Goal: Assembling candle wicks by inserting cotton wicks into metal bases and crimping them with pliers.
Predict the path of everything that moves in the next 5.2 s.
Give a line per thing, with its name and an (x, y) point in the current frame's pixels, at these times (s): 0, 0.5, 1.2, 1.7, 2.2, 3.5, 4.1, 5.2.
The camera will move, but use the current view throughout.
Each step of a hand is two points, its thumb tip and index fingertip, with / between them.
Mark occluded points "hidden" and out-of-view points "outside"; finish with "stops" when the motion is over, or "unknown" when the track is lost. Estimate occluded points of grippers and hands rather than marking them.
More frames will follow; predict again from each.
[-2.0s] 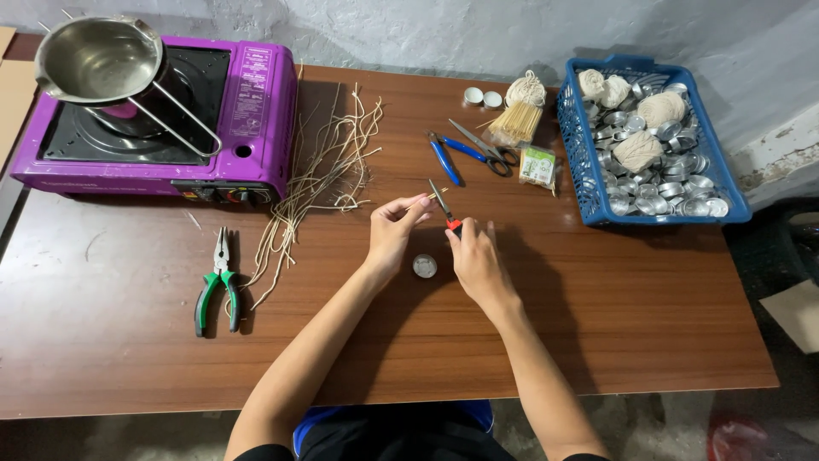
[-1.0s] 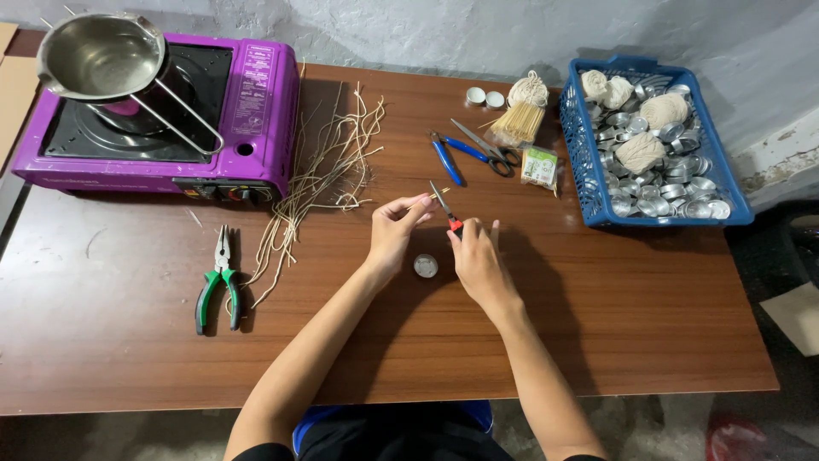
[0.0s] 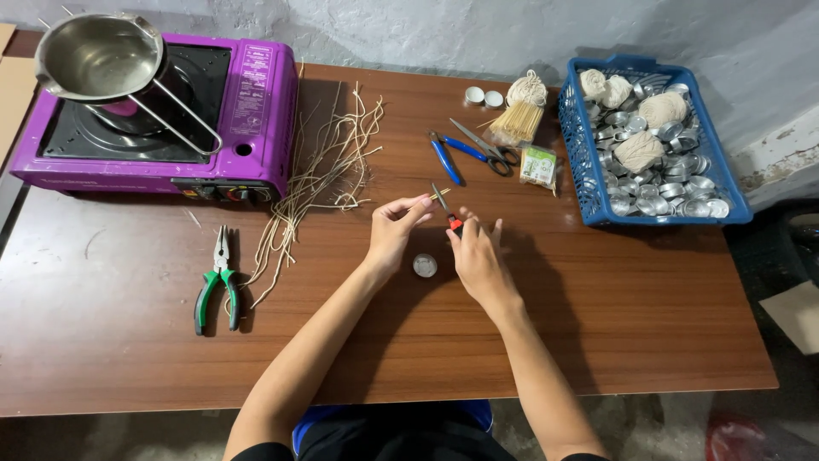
red and black pliers: (453, 222) (452, 222) (486, 214) (492, 210) stops
blue wire cutters: (450, 151) (450, 151) (450, 151) (450, 151) (446, 146) (468, 244) stops
toothpick wick holder: (435, 196) (434, 196) (417, 194) (412, 204) (407, 195) (427, 200) (439, 204) (438, 202)
left hand: (432, 200)/(429, 192) (432, 202)/(428, 194) (411, 196)/(412, 192) (423, 207)/(420, 196) (410, 196)/(409, 181) (424, 204)/(431, 203) (435, 208)/(433, 205) (437, 210)/(431, 201)
right hand: (441, 231)/(461, 230) (443, 235)/(462, 239) (478, 227)/(501, 225) (492, 228)/(509, 218) (444, 170)/(468, 146) (480, 226)/(437, 253) (480, 230)/(438, 253) (471, 229)/(443, 252)

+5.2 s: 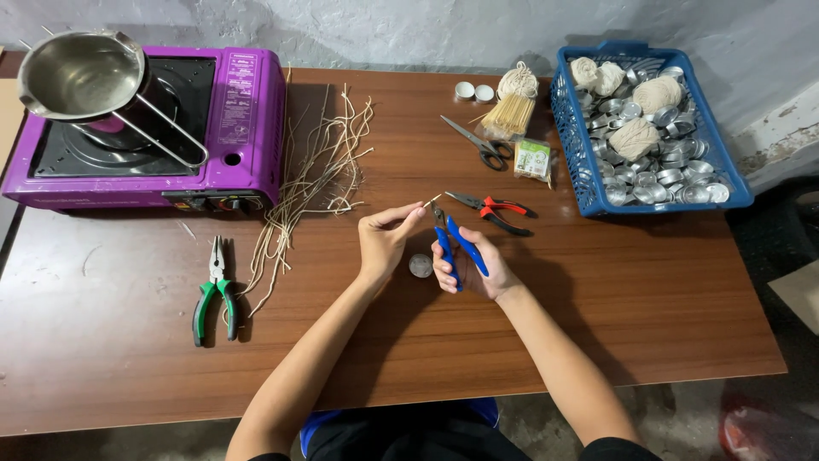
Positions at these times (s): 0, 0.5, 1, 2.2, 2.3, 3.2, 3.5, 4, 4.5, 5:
red and black pliers: (489, 207) (489, 207) (489, 207) (489, 207) (489, 207) (489, 207) (489, 207) (456, 189) (400, 147) (397, 147)
blue wire cutters: (456, 242) (454, 242) (475, 226) (500, 172) (495, 171) (435, 147) stops
toothpick wick holder: (429, 202) (427, 202) (410, 194) (402, 192) (403, 191) (400, 196) (401, 199) (392, 215) (387, 224) (379, 226)
left hand: (427, 210)/(421, 201) (426, 211)/(421, 202) (408, 199)/(408, 196) (393, 197)/(398, 192) (392, 197)/(395, 189) (392, 202)/(397, 195) (392, 206)/(397, 201) (388, 221)/(387, 216) (382, 232)/(373, 232) (339, 210)/(327, 212)
right hand: (464, 227)/(437, 252) (461, 228)/(440, 252) (479, 214)/(455, 233) (501, 177)/(504, 177) (493, 177)/(497, 180) (440, 142)/(446, 132) (486, 212)/(493, 182) (460, 215)/(473, 187) (400, 171)/(423, 154) (465, 155)/(467, 139)

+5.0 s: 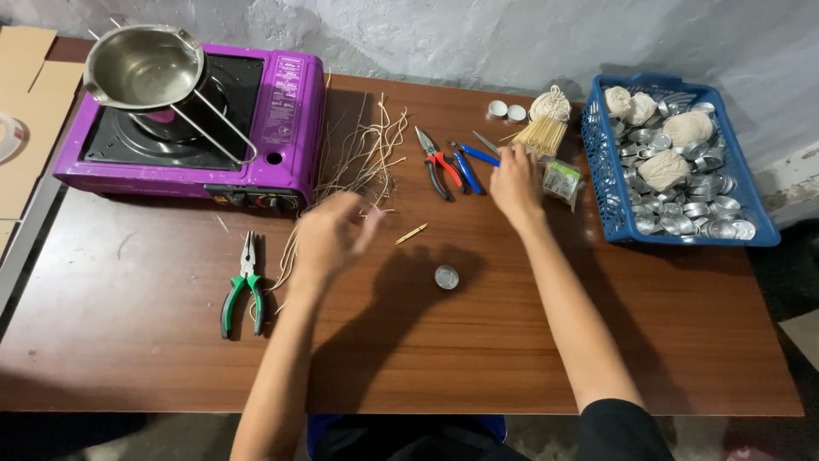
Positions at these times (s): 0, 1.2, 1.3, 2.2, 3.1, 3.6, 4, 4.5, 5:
black-handled scissors: (502, 155) (515, 167) (520, 167) (520, 197) (459, 270) (420, 259) (420, 261) stops
long waxed cotton string: hidden (315, 252) (309, 256) (317, 274) (372, 230) (387, 242) stops
left hand: (379, 216)/(367, 217) (349, 226)/(348, 205) (327, 214)/(329, 208) (321, 285)/(321, 281) (382, 233)/(382, 229) (400, 244)/(399, 244) (398, 244)/(399, 247) (399, 246)/(401, 246) (403, 250)/(404, 250)
right hand: (496, 171)/(500, 156) (522, 183)/(527, 171) (521, 184)/(526, 170) (517, 226)/(522, 203) (477, 286)/(445, 287) (417, 284)/(417, 292) (413, 290)/(414, 292) (411, 293)/(414, 294) (417, 300)/(420, 303)

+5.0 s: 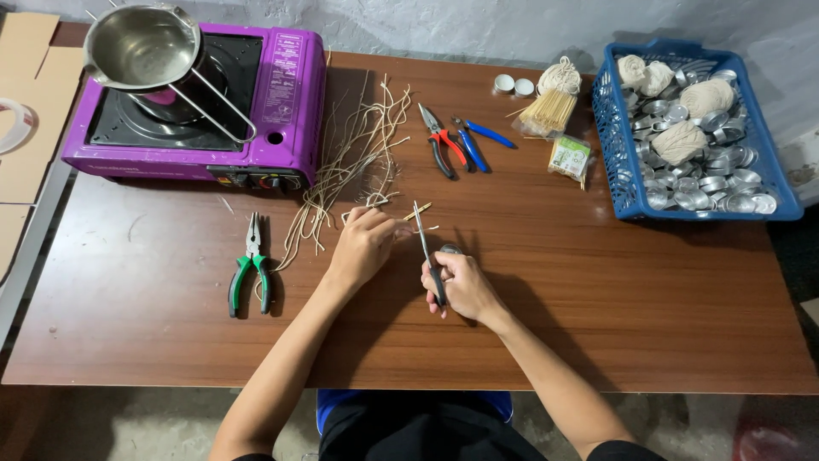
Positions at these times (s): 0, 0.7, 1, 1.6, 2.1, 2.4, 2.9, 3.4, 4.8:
black-handled scissors: (425, 246) (463, 232) (514, 196) (525, 198) stops
toothpick wick holder: (417, 211) (417, 211) (417, 211) (419, 211) (431, 209) (445, 196) (441, 209) (458, 220) (470, 218)
long waxed cotton string: (390, 227) (362, 219) (351, 221) (357, 227) stops
short wick piece: (433, 228) (493, 187) (516, 172) (523, 178) (527, 182) (521, 182) (481, 219) (467, 223) hidden
left hand: (405, 229)/(406, 230) (377, 228)/(373, 225) (359, 225)/(358, 221) (409, 218)/(406, 208) (423, 218)/(413, 213) (443, 211)/(441, 205) (438, 209)/(433, 200) (449, 217)/(445, 207) (458, 219)/(457, 221)
right hand: (419, 279)/(423, 282) (452, 257)/(455, 255) (506, 230)/(521, 206) (534, 232)/(542, 211) (526, 188)/(521, 183) (528, 185)/(530, 187) (480, 226)/(482, 225) (465, 227)/(467, 219) (480, 217)/(480, 212)

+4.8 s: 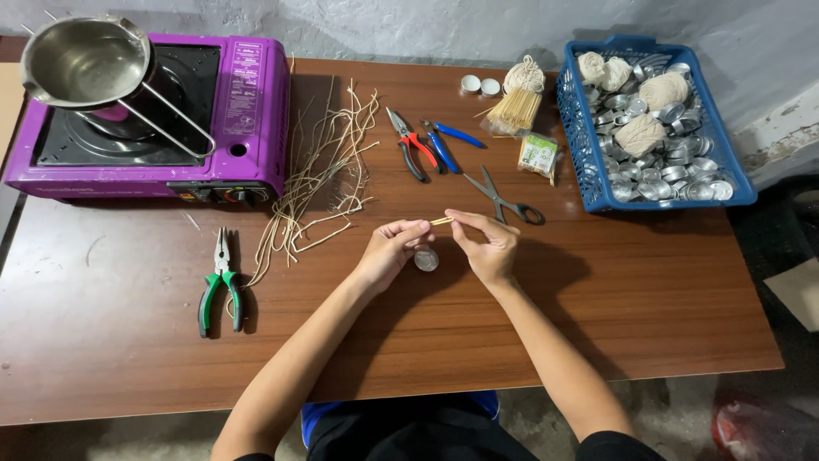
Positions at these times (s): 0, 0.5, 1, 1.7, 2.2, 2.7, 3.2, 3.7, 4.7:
right hand: (449, 220)/(449, 216) (445, 222)/(443, 219) (434, 226)/(432, 217) (434, 230)/(447, 208) (440, 226)/(439, 222) (437, 223)/(435, 222) (439, 223)/(437, 223) (434, 226)/(432, 224) (439, 221)/(435, 219)

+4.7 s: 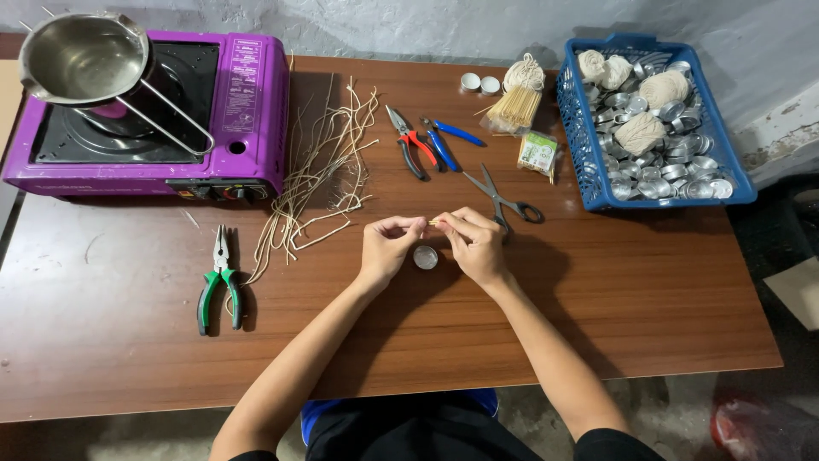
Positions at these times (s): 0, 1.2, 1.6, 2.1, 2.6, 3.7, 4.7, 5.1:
toothpick wick holder: (434, 223) (430, 218) (431, 221) (429, 248) (434, 257) stops
short wick piece: (426, 229) (431, 215) (431, 218) (428, 247) (427, 257) stops
left hand: (428, 221)/(427, 219) (418, 212)/(417, 213) (418, 226)/(419, 220) (412, 256)/(414, 248) (416, 266)/(417, 255) (413, 267)/(413, 256) (408, 270)/(408, 252) (405, 274)/(403, 251)
right hand: (438, 219)/(434, 217) (441, 219)/(436, 216) (442, 220)/(439, 214) (445, 249)/(441, 247) (444, 258)/(442, 258) (444, 259)/(443, 258) (442, 272)/(442, 241) (426, 278)/(428, 246)

